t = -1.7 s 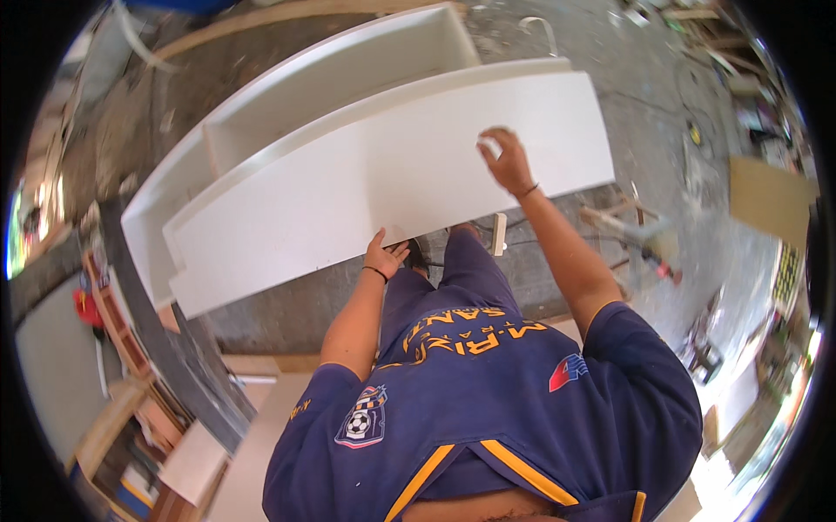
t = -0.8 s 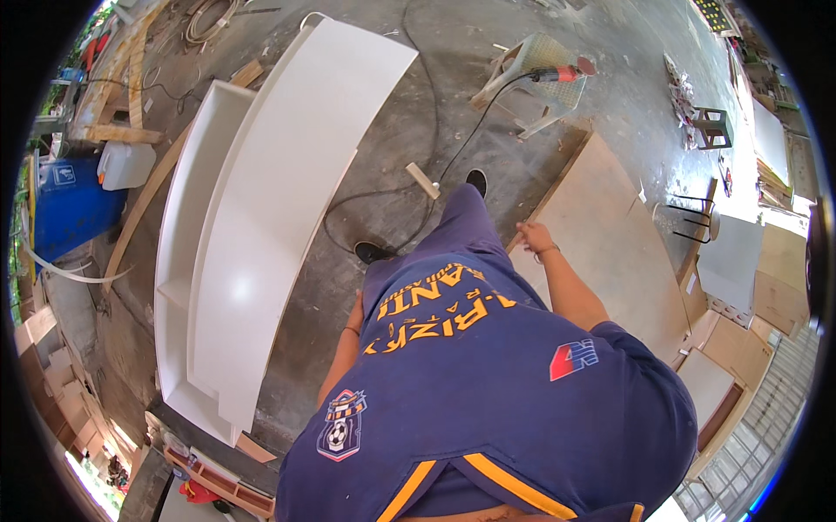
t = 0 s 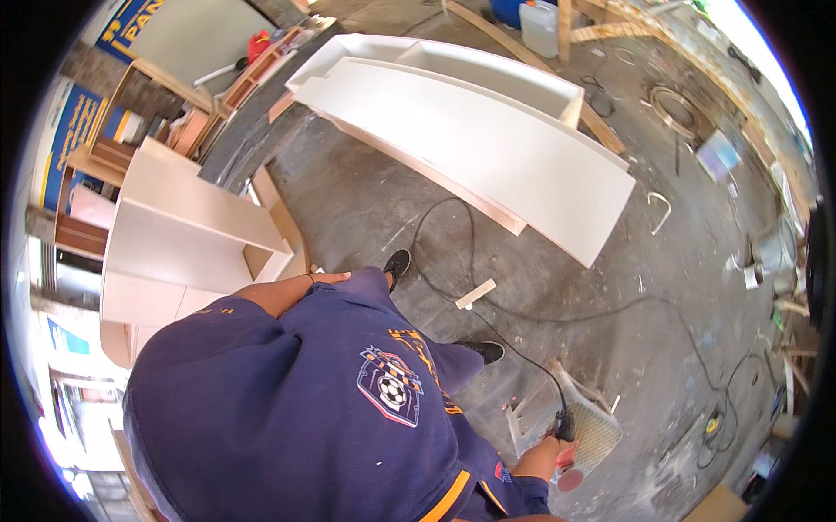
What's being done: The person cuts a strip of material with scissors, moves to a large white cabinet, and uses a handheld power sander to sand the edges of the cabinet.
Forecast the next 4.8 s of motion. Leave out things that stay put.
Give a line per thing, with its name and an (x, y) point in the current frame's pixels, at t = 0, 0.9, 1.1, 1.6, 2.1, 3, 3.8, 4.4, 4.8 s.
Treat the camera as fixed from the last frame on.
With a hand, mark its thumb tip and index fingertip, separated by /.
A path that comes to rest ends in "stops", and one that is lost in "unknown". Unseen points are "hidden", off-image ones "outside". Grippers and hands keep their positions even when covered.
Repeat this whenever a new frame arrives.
red and black power sander: (564, 450) (390, 256) (280, 179) (250, 115) (254, 83) (231, 88) (236, 70) (223, 66) (227, 79)
white power strip: (475, 294) (427, 321) (375, 288) (275, 219) (265, 196) (251, 162) (297, 120) (287, 118) (306, 128)
left hand: (356, 274)/(352, 290) (314, 275)/(326, 278) (282, 254)/(293, 219) (227, 168)/(257, 160) (240, 132)/(258, 116) (221, 126)/(236, 116) (237, 103)/(249, 100) (232, 97)/(238, 103) (238, 105)/(246, 113)
right hand: (555, 438)/(551, 440) (383, 262)/(414, 231) (284, 194)/(301, 173) (254, 108)/(266, 105) (235, 76)/(259, 70) (225, 83)/(244, 78) (239, 79)/(258, 79) (222, 98)/(235, 103) (239, 114)/(251, 118)

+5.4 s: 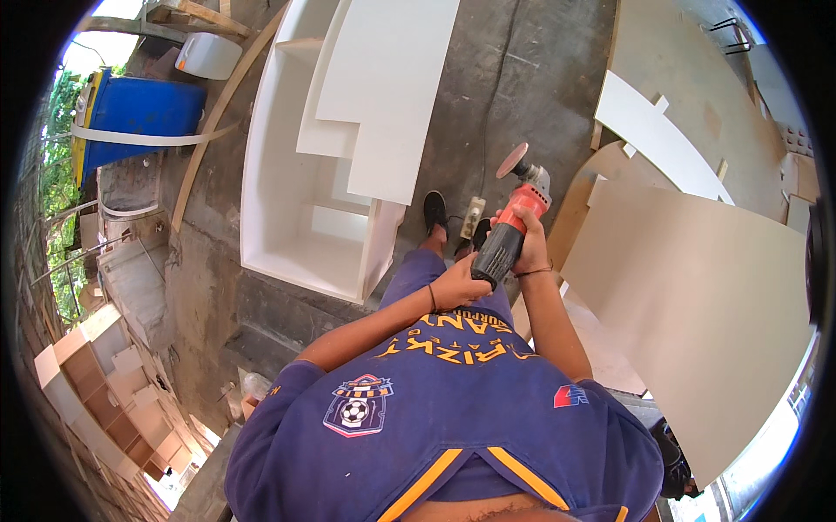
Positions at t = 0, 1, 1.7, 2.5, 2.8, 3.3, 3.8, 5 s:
red and black power sander: (515, 219) (474, 227) (456, 229) (454, 231) (451, 227) (449, 216) (448, 200) (440, 186)
white power strip: (472, 218) (436, 189) (440, 175) (447, 178) (449, 178) (455, 173) hidden (396, 257)
left hand: (488, 290)/(493, 268) (386, 129)/(355, 104) unknown
right hand: (517, 207)/(505, 211) (472, 214)/(464, 225) (453, 220)/(448, 232) (450, 217)/(445, 232) (447, 214)/(443, 230) (443, 205)/(440, 214) (439, 191)/(436, 203) (428, 173)/(427, 184)

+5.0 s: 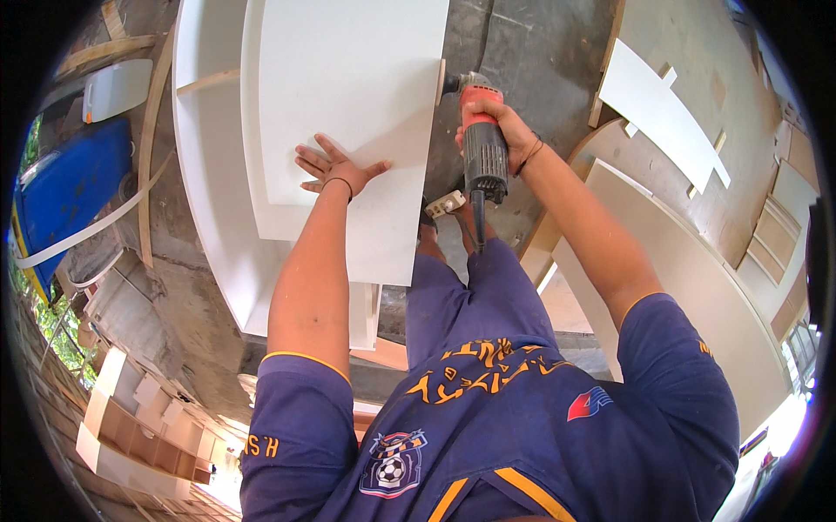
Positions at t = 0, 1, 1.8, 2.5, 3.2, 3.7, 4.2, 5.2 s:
red and black power sander: (482, 120) (526, 74) outside outside outside outside outside outside
white power strip: (444, 205) hidden outside outside outside outside outside outside
right hand: (471, 106)/(463, 120) (514, 52)/(499, 78) outside outside outside outside outside outside

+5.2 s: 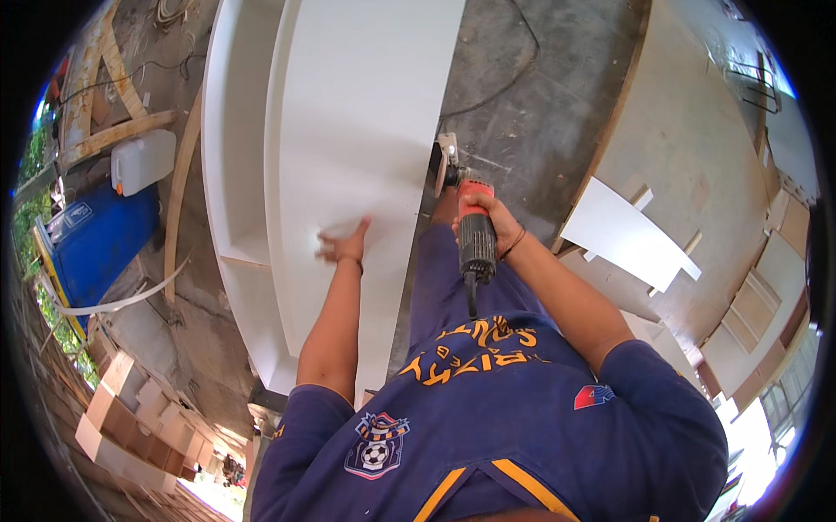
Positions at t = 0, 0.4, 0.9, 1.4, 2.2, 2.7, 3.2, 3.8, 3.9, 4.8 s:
red and black power sander: (475, 210) (474, 200) (471, 196) (469, 192) (479, 144) (490, 87) (503, 37) outside outside outside
white power strip: (448, 149) (459, 135) (458, 129) (456, 129) (451, 129) (463, 93) (465, 72) (464, 58) (465, 56) hidden
left hand: (370, 217)/(316, 238) (393, 110)/(337, 167) unknown
right hand: (468, 198)/(462, 214) (467, 184)/(459, 202) (462, 184)/(457, 199) (460, 178)/(455, 195) (470, 131)/(464, 148) (482, 74)/(477, 92) (494, 22)/(486, 44) outside outside outside

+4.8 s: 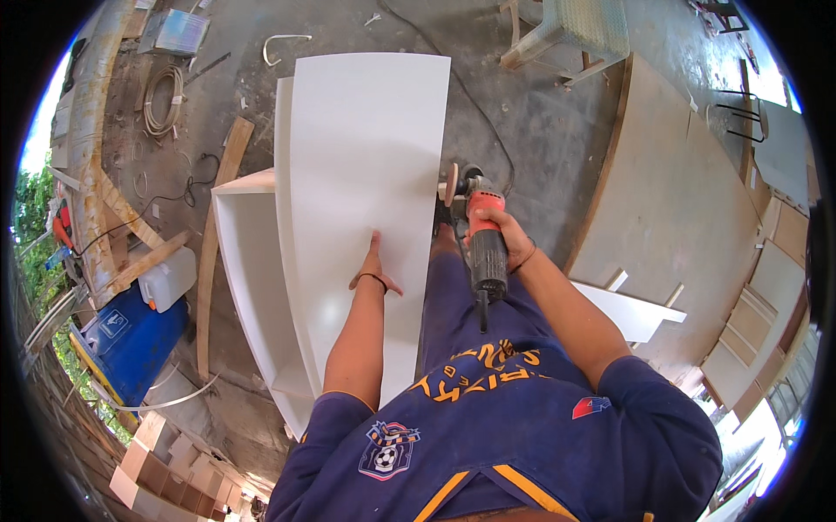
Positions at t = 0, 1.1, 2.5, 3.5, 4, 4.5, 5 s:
red and black power sander: (486, 224) (481, 191) (521, 78) (624, 87) (568, 4) (492, 10) (484, 26)
white power strip: hidden (454, 175) (467, 167) (503, 114) (522, 85) hidden hidden
left hand: (372, 232)/(382, 252) (374, 238)/(371, 276) (376, 236)/(359, 297) (437, 223)/(400, 252) (428, 158)/(402, 196) (392, 152)/(367, 212) unknown
right hand: (480, 210)/(470, 221) (471, 178)/(466, 192) (519, 59)/(505, 79) (632, 67)/(608, 86) outside/(555, 11) (482, 12)/(494, 23) (470, 30)/(484, 39)

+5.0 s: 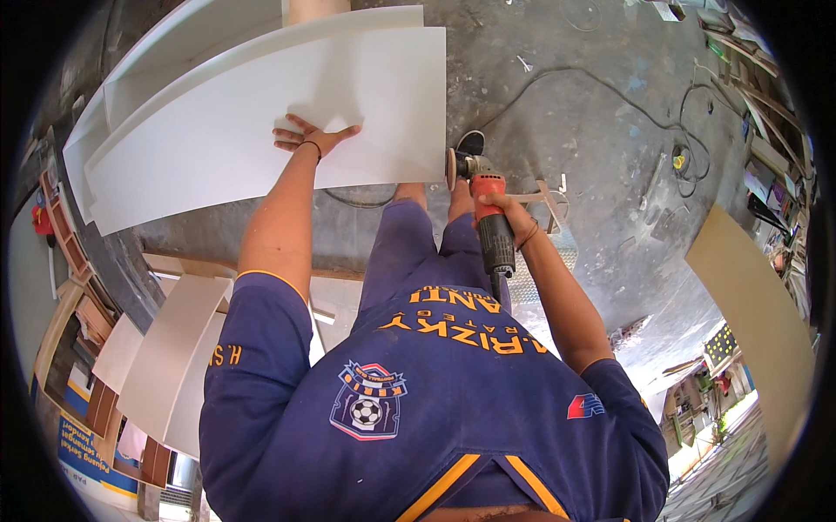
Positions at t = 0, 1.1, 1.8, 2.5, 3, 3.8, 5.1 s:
red and black power sander: (490, 209) (488, 174) (494, 109) (508, 77) (566, 198) (573, 237) (371, 264)
long white notched panel: (268, 128) (268, 128) (268, 128) (268, 128) (248, 140) (226, 183) (196, 220)
white power strip: hidden (465, 169) (464, 159) (464, 154) (460, 170) hidden (329, 264)
right hand: (483, 199)/(478, 205) (481, 165)/(475, 174) (487, 99)/(480, 112) (504, 65)/(495, 82) (578, 187)/(557, 184) (572, 222)/(559, 209) (365, 256)/(367, 253)

